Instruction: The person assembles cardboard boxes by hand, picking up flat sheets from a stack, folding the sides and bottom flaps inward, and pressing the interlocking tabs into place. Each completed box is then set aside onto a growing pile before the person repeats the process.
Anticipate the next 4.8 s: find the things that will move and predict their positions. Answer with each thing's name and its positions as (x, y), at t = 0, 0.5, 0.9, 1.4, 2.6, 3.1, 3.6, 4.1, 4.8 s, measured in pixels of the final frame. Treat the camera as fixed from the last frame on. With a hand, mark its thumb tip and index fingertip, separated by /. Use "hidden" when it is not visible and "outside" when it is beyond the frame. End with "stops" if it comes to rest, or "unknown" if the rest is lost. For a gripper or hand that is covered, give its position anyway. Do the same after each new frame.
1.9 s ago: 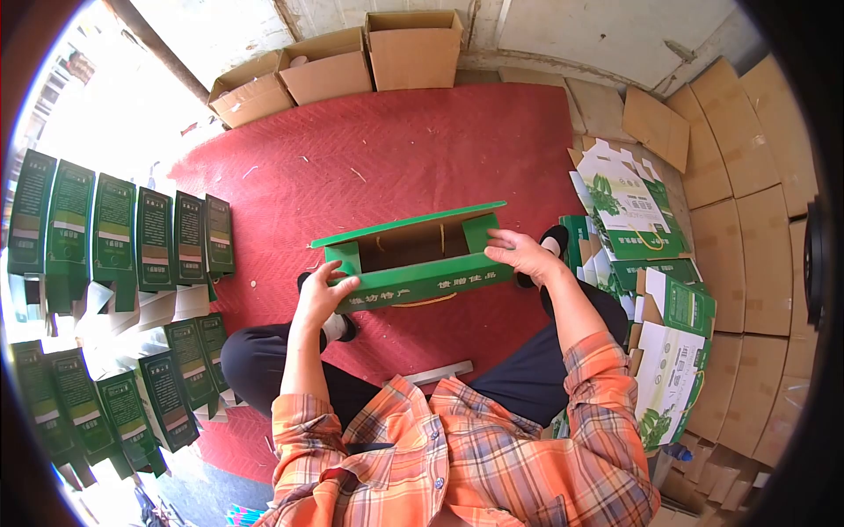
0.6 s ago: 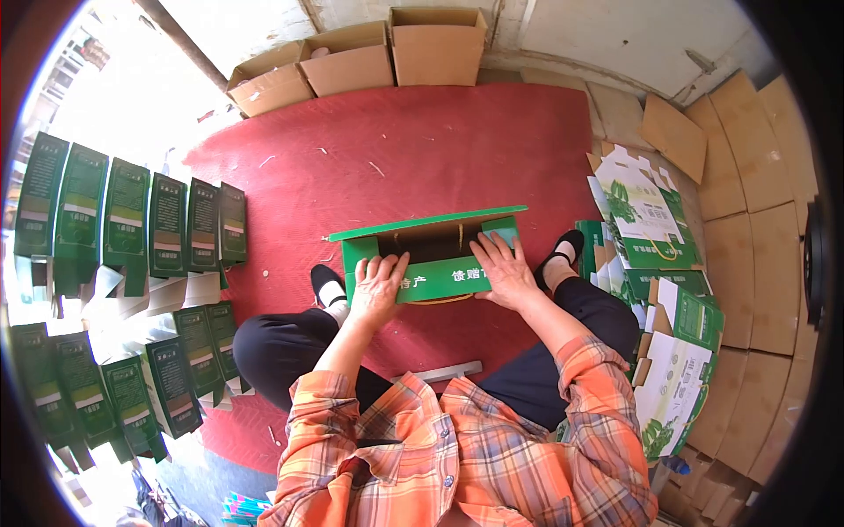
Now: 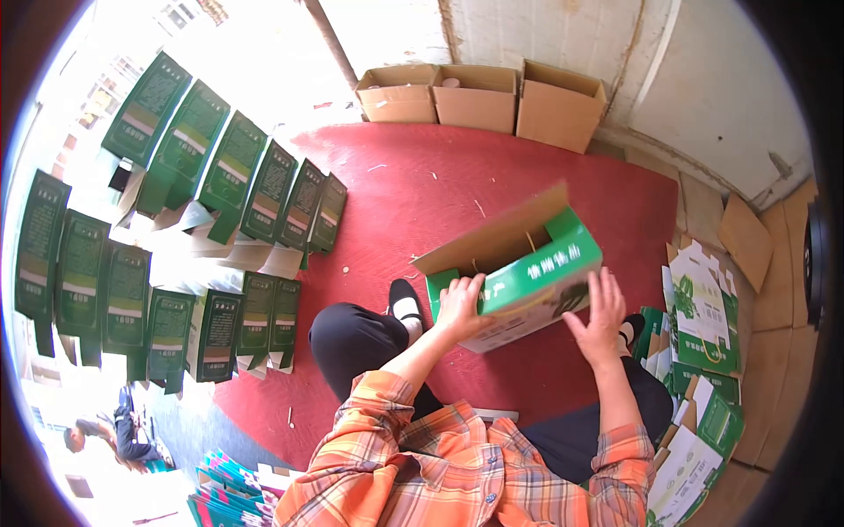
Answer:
green and white cardboard gift box: (509, 274) (318, 146) (316, 309) (330, 354) (312, 340) (311, 337) (283, 322) stops
left hand: (491, 316)/(481, 271) (324, 247)/(300, 220) (318, 377)/(313, 364) (328, 387)/(338, 378) (309, 368)/(318, 360) (308, 366)/(320, 365) (279, 277)/(276, 264) (484, 267)/(492, 251) (488, 268)/(495, 253)
right hand: (569, 313)/(594, 270) (584, 292)/(598, 261) (578, 297)/(586, 270) (572, 307)/(576, 283) (592, 324)/(595, 303) (663, 326)/(668, 314) (673, 405)/(683, 400) (683, 353)/(696, 342) (694, 341)/(698, 340)

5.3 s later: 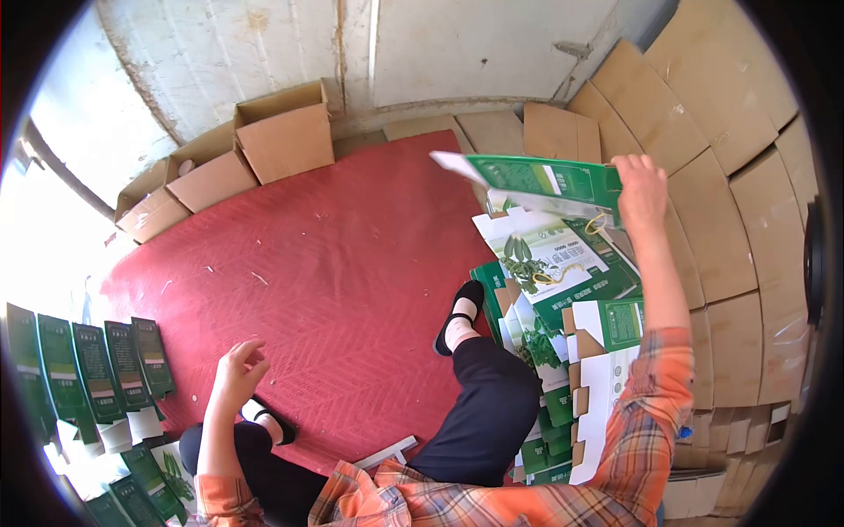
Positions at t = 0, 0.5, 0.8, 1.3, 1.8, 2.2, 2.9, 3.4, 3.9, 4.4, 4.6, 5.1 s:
green and white cardboard gift box: (541, 184) (316, 257) (306, 320) (323, 357) (320, 361) (307, 357) (300, 361) (304, 352) (296, 353) (296, 349) (296, 353) (304, 358)
left hand: (265, 361)/(262, 340) (211, 376)/(194, 345) (198, 407)/(195, 394) (265, 404)/(258, 403) (246, 380)/(237, 378) (198, 350)/(195, 349) (227, 446)/(204, 406) (226, 395)/(205, 361) (231, 390)/(225, 352) (251, 384)/(256, 350) (247, 387)/(232, 359) (240, 381)/(207, 350)
right hand: (625, 174)/(620, 165) (551, 203)/(532, 198) (439, 287)/(431, 270) (373, 324)/(434, 266) (383, 337)/(409, 274) (397, 351)/(368, 297) (396, 327)/(374, 279) (380, 312)/(372, 274) (352, 334)/(340, 289) (342, 337)/(329, 305) (342, 330)/(331, 302) (347, 338)/(333, 312)

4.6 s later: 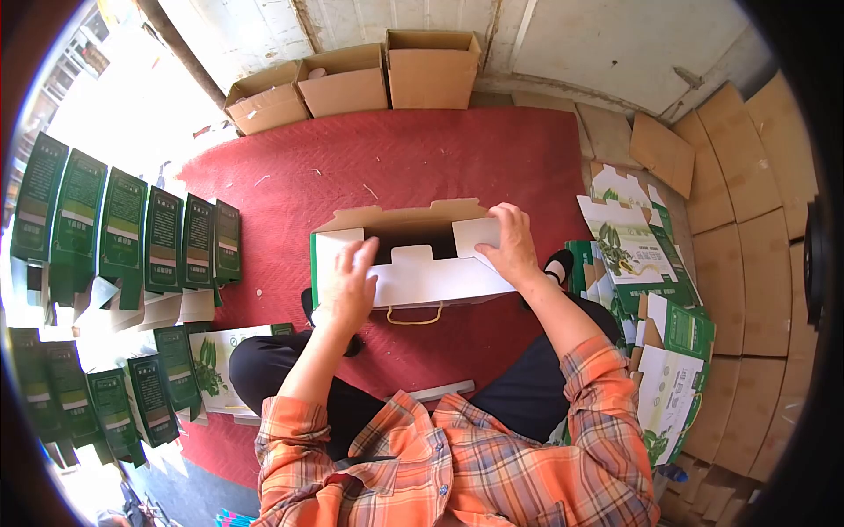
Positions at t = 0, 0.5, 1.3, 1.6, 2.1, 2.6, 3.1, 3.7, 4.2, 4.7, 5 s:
green and white cardboard gift box: (411, 260) (414, 269) (418, 287) (418, 305) (419, 238) (425, 266) (424, 280) stops
left hand: (370, 271)/(371, 235) (356, 267)/(331, 228) (334, 254)/(317, 244) (315, 262)/(336, 280) (308, 253)/(327, 254) (340, 281)/(338, 271) (351, 298)/(347, 269) (367, 301)/(351, 276) (385, 321)/(378, 275) (388, 316)/(388, 278) (389, 313)/(387, 275)
right hand: (482, 240)/(484, 210) (482, 250)/(477, 223) (484, 234)/(492, 230) (504, 247)/(496, 270) (531, 239)/(523, 233) (505, 271)/(503, 265) (503, 269)/(500, 249) (490, 273)/(492, 254) (483, 284)/(481, 268) (480, 308)/(468, 271) (479, 304)/(468, 273)

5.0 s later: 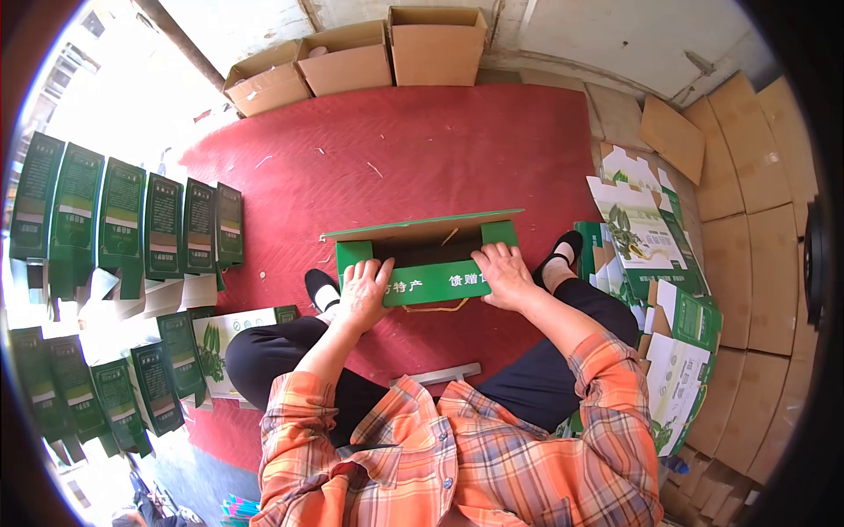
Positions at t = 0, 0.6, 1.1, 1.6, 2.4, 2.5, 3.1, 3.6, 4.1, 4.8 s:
green and white cardboard gift box: (427, 263) (427, 262) (427, 261) (401, 200) (197, 373) (228, 378) (226, 371) (228, 367) (207, 368) (207, 368)
green and white cardboard gift box: (679, 372) (679, 372) (679, 372) (679, 372) (679, 372) (679, 372) (679, 372) (679, 372) (679, 372) (709, 362)
left hand: (394, 294)/(392, 255) (391, 296)/(390, 252) (397, 303)/(401, 255) (388, 260)/(367, 212) (235, 430)/(234, 415) (252, 424)/(253, 410) (233, 407)/(238, 394) (238, 419)/(238, 414) (232, 272)/(229, 253) (413, 261)/(424, 240)
right hand: (486, 286)/(476, 253) (485, 285)/(475, 249) (477, 295)/(469, 239) (507, 215)/(522, 168) (511, 228)/(510, 202) (511, 233)/(509, 208) (512, 247)/(511, 224) (522, 241)/(522, 219) (648, 278)/(668, 267) (696, 306)/(696, 302)

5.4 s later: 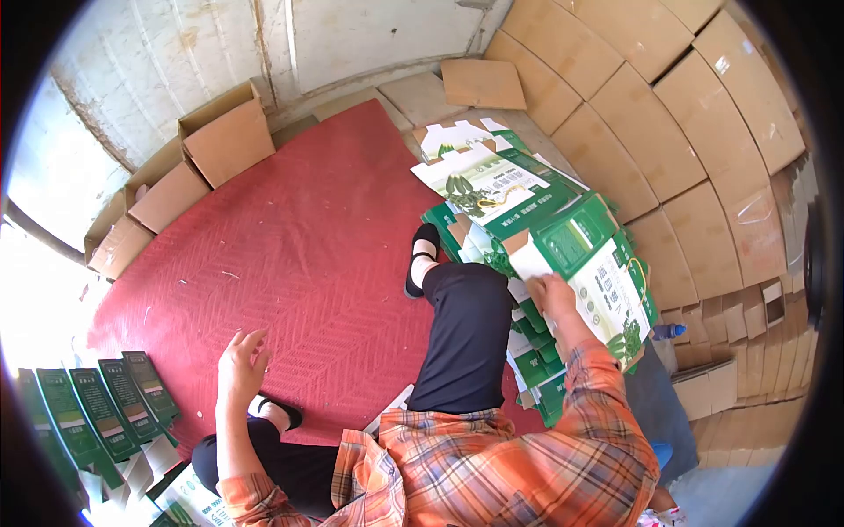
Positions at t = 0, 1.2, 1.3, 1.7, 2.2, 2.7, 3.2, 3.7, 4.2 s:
green and white cardboard gift box: (593, 279) (609, 279) (616, 280) (610, 264) (445, 113) (315, 262) (298, 260) (276, 287) (283, 290)
left hand: (265, 349)/(263, 329) (272, 344)/(268, 324) (271, 343)/(267, 324) (268, 344)/(263, 325) (255, 336)/(235, 300) (262, 330)/(255, 315) (264, 344)/(261, 331) (183, 394)/(181, 332) (253, 336)/(210, 286)
right hand: (534, 286)/(538, 279) (547, 250)/(556, 243) (561, 252)/(566, 248) (617, 223)/(617, 219) (504, 95)/(504, 92) (257, 366)/(237, 350) (362, 195)/(356, 179) (321, 266)/(323, 264) (322, 278)/(326, 278)

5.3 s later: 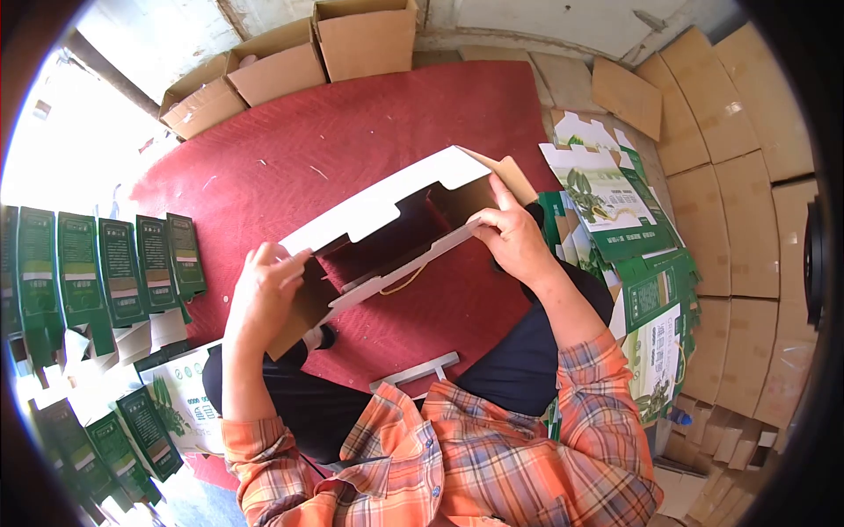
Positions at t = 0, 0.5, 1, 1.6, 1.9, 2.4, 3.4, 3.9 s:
green and white cardboard gift box: (396, 237) (397, 246) (382, 241) (374, 250) (374, 246) (380, 261) (386, 235) (387, 251)
left hand: (295, 277)/(303, 247) (334, 318)/(326, 265) (323, 283)/(308, 242) (350, 316)/(324, 270) (340, 295)/(335, 261) (352, 302)/(352, 281) (299, 276)/(298, 262) (283, 266)/(301, 268)
right hand: (476, 226)/(471, 222) (506, 228)/(504, 233) (467, 224)/(462, 214) (455, 200)/(467, 200) (438, 206)/(451, 174) (439, 233)/(445, 163) (486, 193)/(480, 195) (479, 210)/(471, 218)

